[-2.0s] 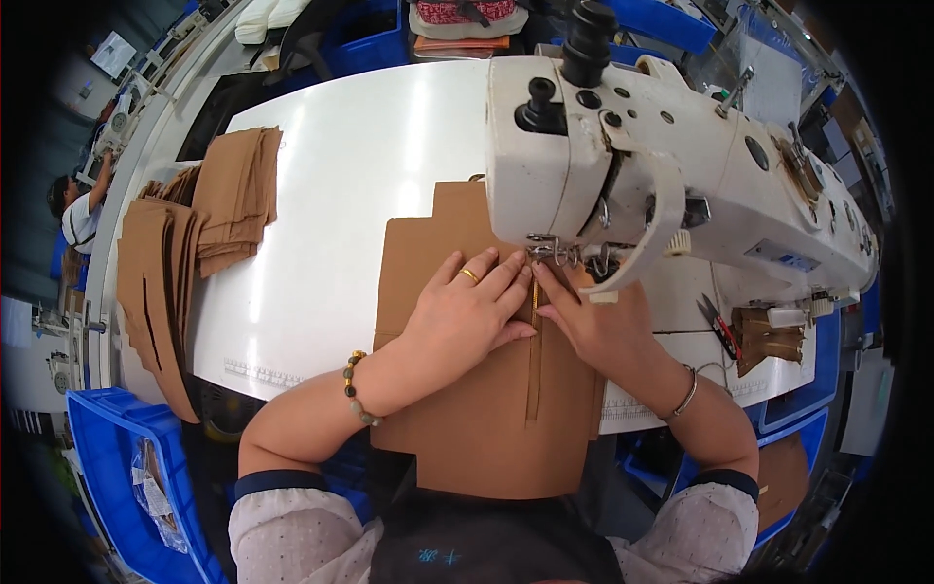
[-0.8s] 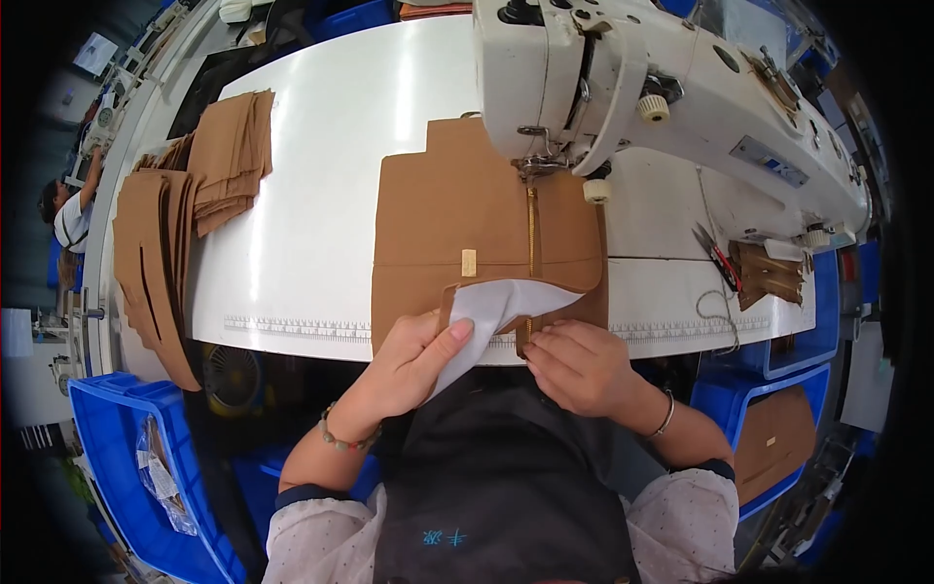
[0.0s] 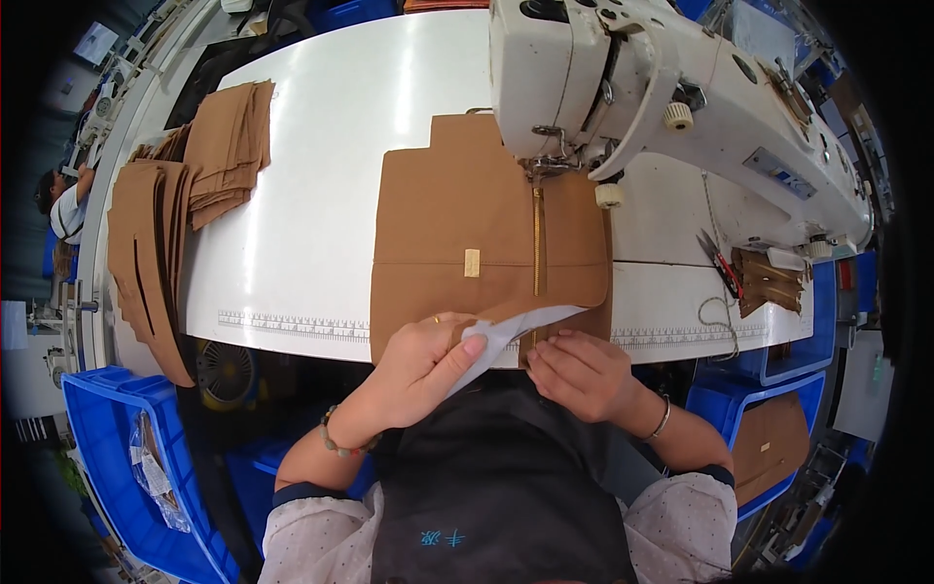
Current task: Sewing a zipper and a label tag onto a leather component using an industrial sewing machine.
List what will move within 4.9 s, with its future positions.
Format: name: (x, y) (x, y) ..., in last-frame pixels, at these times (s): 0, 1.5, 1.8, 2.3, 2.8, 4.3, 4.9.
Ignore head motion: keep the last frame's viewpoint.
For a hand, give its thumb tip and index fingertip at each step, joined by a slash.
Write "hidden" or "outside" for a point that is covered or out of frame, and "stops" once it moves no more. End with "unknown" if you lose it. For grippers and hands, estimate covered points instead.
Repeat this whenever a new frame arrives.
brown leather panel with gold zipper and label: (492, 251) (491, 270) stops
left hand: (480, 341)/(481, 351) (492, 409)/(525, 368) (494, 411)/(525, 369) (526, 435)/(525, 371) (508, 403)/(518, 372) (519, 327)/(523, 222) (522, 317)/(523, 213)
right hand: (536, 367)/(537, 360) (580, 398)/(541, 374) (579, 400)/(540, 376) (586, 399)/(578, 384) (548, 382)/(544, 358) (543, 310)/(542, 234) (542, 300)/(541, 224)

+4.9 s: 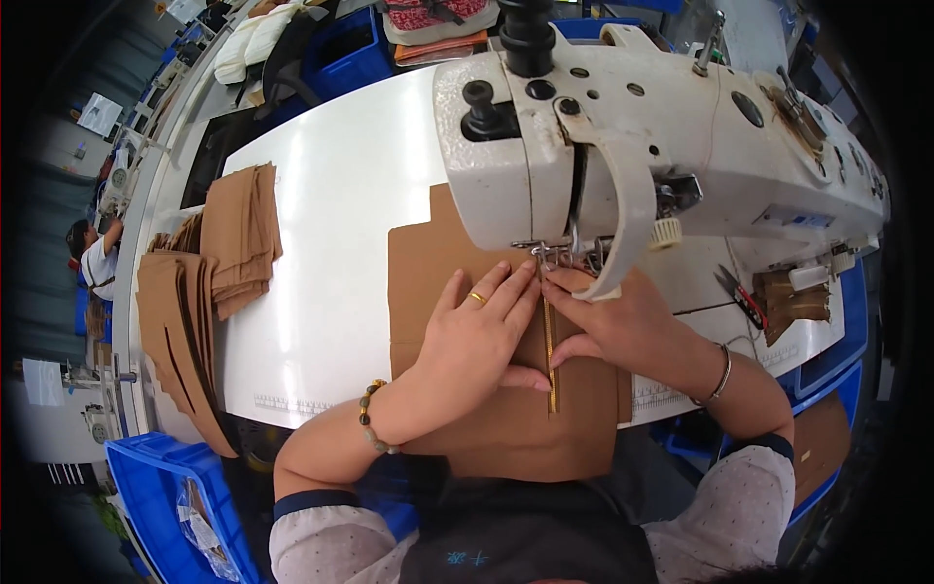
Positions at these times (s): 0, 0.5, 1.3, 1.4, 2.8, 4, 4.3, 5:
brown leather panel with gold zipper and label: (506, 339) (505, 326) (502, 317) (502, 313) (488, 253) (482, 224) (482, 221) (480, 213)
left hand: (541, 386)/(532, 283) (540, 376)/(529, 273) (541, 406)/(540, 329) (541, 404)/(540, 325) (539, 321)/(528, 271) (546, 326)/(530, 272) unknown
right hand: (559, 367)/(551, 292) (558, 355)/(551, 276) (567, 400)/(562, 325) (568, 407)/(563, 331) (560, 337)/(553, 284) (557, 319)/(561, 278) (573, 308)/(568, 274) (557, 311)/(555, 275)

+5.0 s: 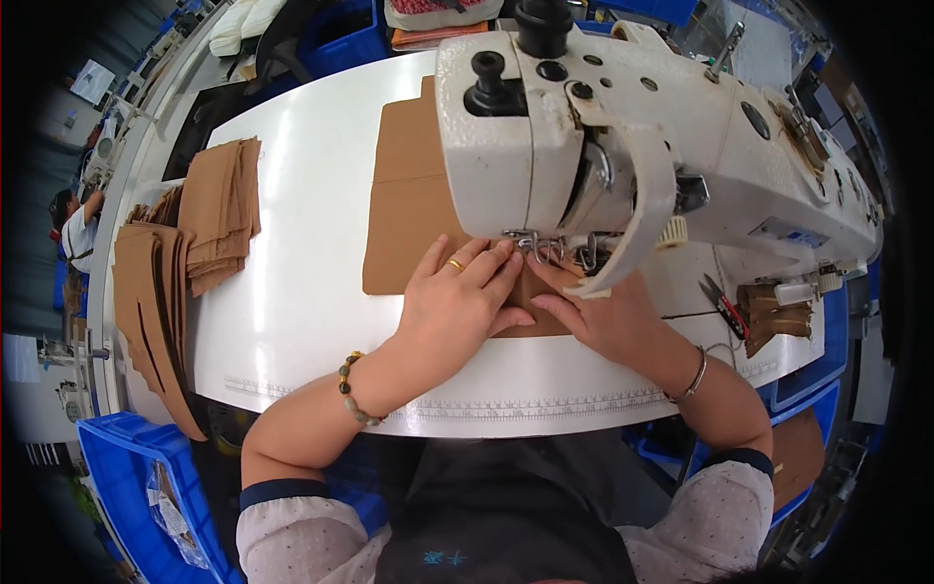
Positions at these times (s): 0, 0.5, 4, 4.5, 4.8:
brown leather panel with gold zipper and label: (467, 201) (466, 194) (598, 281) (600, 278) (608, 273)
left hand: (527, 321)/(511, 260) (525, 318)/(510, 257) (492, 326)/(495, 260) (496, 326)/(498, 260) (505, 325)/(512, 260)

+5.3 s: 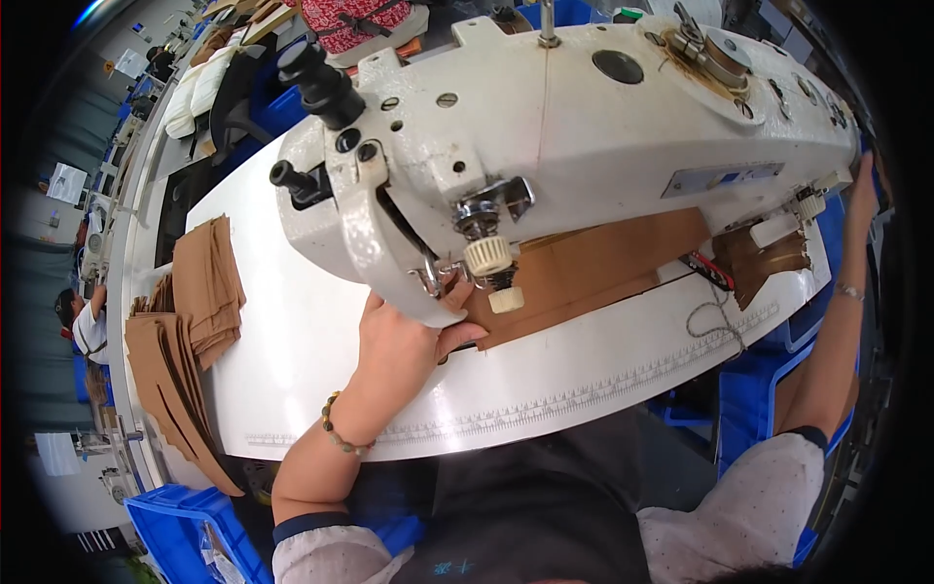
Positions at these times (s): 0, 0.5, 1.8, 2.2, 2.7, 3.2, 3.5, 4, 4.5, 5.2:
brown leather panel with gold zipper and label: (562, 263) (560, 264) (569, 266) (553, 273) (530, 269) (503, 251) (505, 247) (502, 257) (502, 260) (505, 253)
sewing machine handwheel: (855, 158) (853, 151) (853, 132) (853, 132) (853, 132) (853, 132) hidden hidden hidden hidden
left hand: (482, 336)/(461, 297) (483, 330)/(462, 296) (504, 337)/(525, 288) (478, 320)/(489, 288) (484, 339)/(487, 314) (446, 288)/(443, 242) (453, 204)/(453, 171) (457, 205)/(460, 188) (444, 300)/(435, 260) (495, 318)/(479, 269)
right hand: (857, 147)/(846, 141) (856, 140)/(842, 133) (578, 276)/(575, 246) (660, 463)/(646, 422) (536, 306)/(527, 284) (536, 290)/(515, 266) (538, 293)/(514, 268) (529, 308)/(517, 274) (541, 384)/(499, 281) (550, 357)/(514, 260)

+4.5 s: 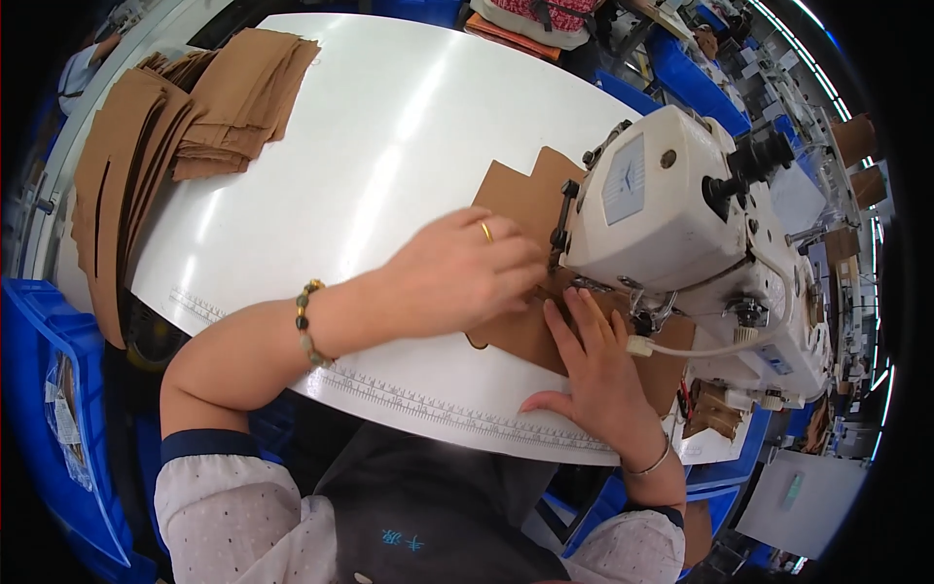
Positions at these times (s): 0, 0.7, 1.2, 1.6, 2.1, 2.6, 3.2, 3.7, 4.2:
brown leather panel with gold zipper and label: (576, 292) (574, 287) (585, 292) (582, 284) (583, 282) (581, 283) (586, 307) (592, 315) (591, 318)
sewing machine handwheel: hidden hidden (838, 372) (819, 399) (823, 390) (805, 399) (827, 384) stops
left hand: (506, 289)/(530, 252) (529, 332)/(541, 282) (534, 337)/(541, 288) (537, 339)/(543, 289) (535, 333)/(543, 289) (536, 336)/(543, 293) (517, 330)/(540, 285) (511, 327)/(529, 282) (504, 330)/(523, 285)
right hand: (523, 408)/(553, 305) (545, 390)/(576, 297) (855, 358)/(853, 358) (825, 398)/(820, 390) (828, 395)/(819, 384) (809, 398)/(810, 387) (668, 394)/(676, 378) (610, 343)/(633, 320) (526, 341)/(554, 308)

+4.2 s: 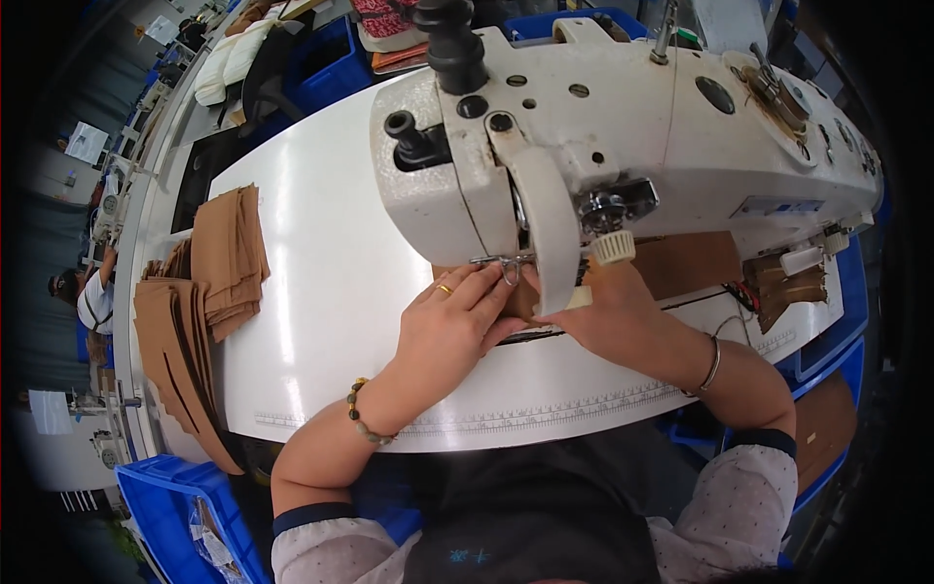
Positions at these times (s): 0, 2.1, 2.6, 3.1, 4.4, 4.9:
brown leather panel with gold zipper and label: (591, 270) (600, 267) (604, 267) (610, 268) (611, 336) (572, 362)
left hand: (513, 327)/(506, 279) (514, 312)/(504, 273) (515, 312)/(504, 276) (510, 314)/(501, 282) (575, 387)/(570, 343) (496, 330)/(496, 275)

